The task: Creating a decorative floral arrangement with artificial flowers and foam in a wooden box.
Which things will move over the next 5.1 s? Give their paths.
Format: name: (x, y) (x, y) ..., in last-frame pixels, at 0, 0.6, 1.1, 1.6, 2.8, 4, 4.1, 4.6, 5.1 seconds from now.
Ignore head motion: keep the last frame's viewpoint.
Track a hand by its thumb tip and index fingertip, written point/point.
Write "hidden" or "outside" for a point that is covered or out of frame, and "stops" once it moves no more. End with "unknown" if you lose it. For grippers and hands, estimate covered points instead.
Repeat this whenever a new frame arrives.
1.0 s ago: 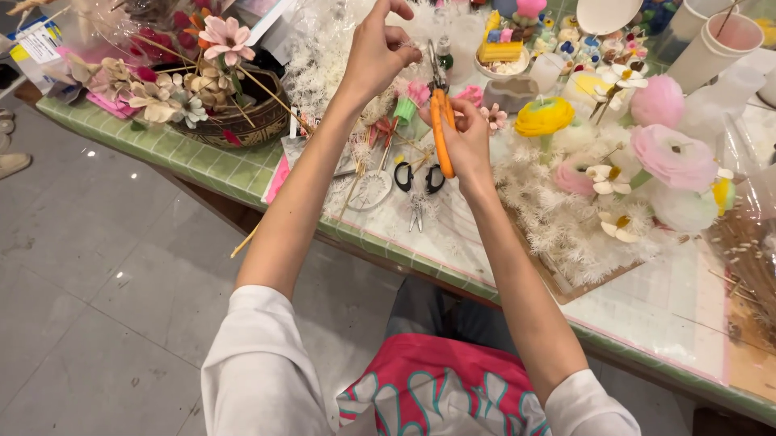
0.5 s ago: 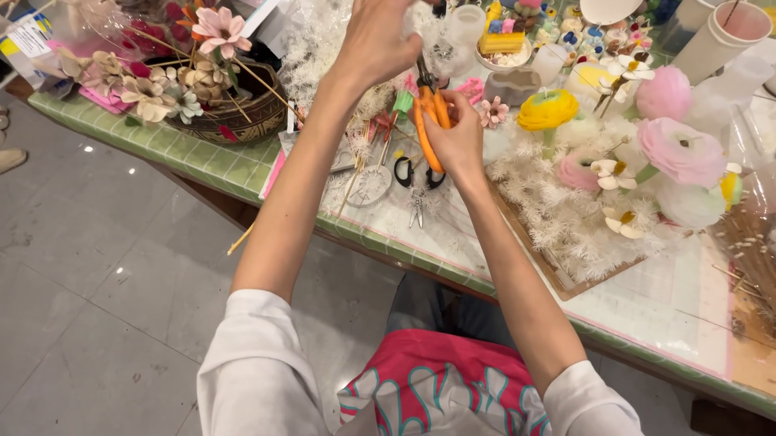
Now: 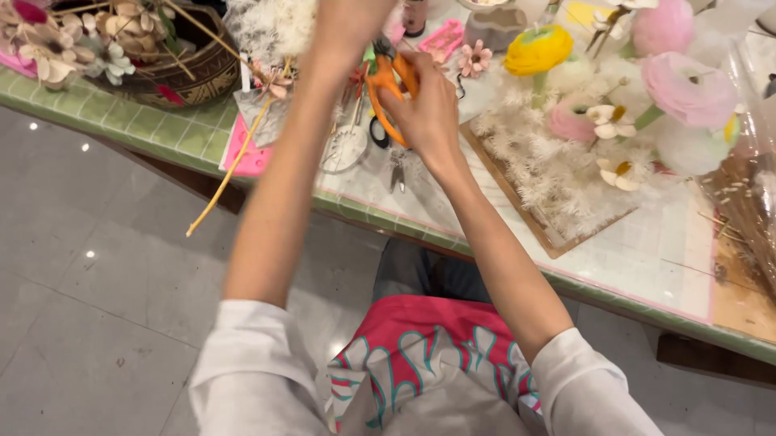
orange-handled scissors: (388, 80) (412, 120) stops
small white fluffy sprig: (454, 48) (501, 135) (525, 137) (526, 141) (535, 147) (534, 146) (534, 146) (537, 135) (516, 143)
left hand: outside/(406, 8) (520, 143)/(508, 135) (530, 154)/(521, 144) (523, 157)/(522, 144) (530, 159)/(523, 140) (521, 157)/(522, 143) (523, 149)/(523, 138) (524, 141)/(514, 111) (527, 159)/(546, 144)
right hand: (385, 89)/(408, 52) (458, 237)/(463, 215) (502, 258)/(498, 247) (503, 254)/(497, 244) (518, 246)/(509, 238) (515, 246)/(506, 236) (514, 246)/(507, 227) (522, 209)/(544, 166) (522, 216)/(539, 178)

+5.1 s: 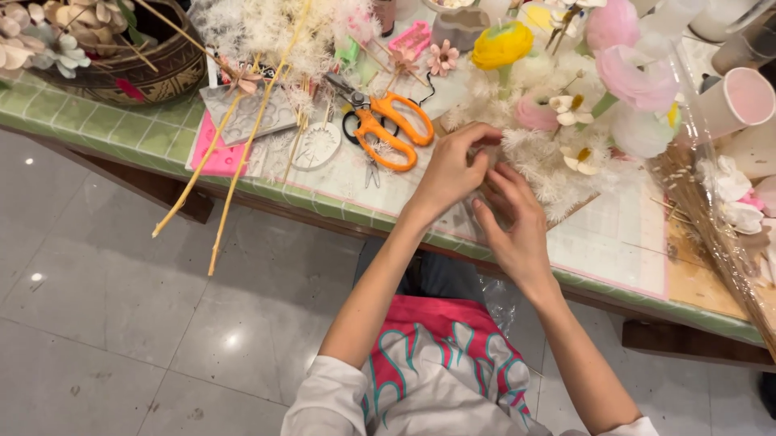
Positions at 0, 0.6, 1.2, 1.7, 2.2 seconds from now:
orange-handled scissors: (377, 117) (377, 117) (377, 117) (378, 117) (393, 116)
left hand: (480, 152)/(495, 138) (526, 162)/(533, 151) (311, 29)/(317, 17) (325, 35)/(329, 28) (332, 27)/(325, 13)
right hand: (478, 206)/(490, 169) (483, 204)/(503, 161) (399, 155)/(397, 124) (378, 135)/(384, 94) (392, 121)/(393, 100)

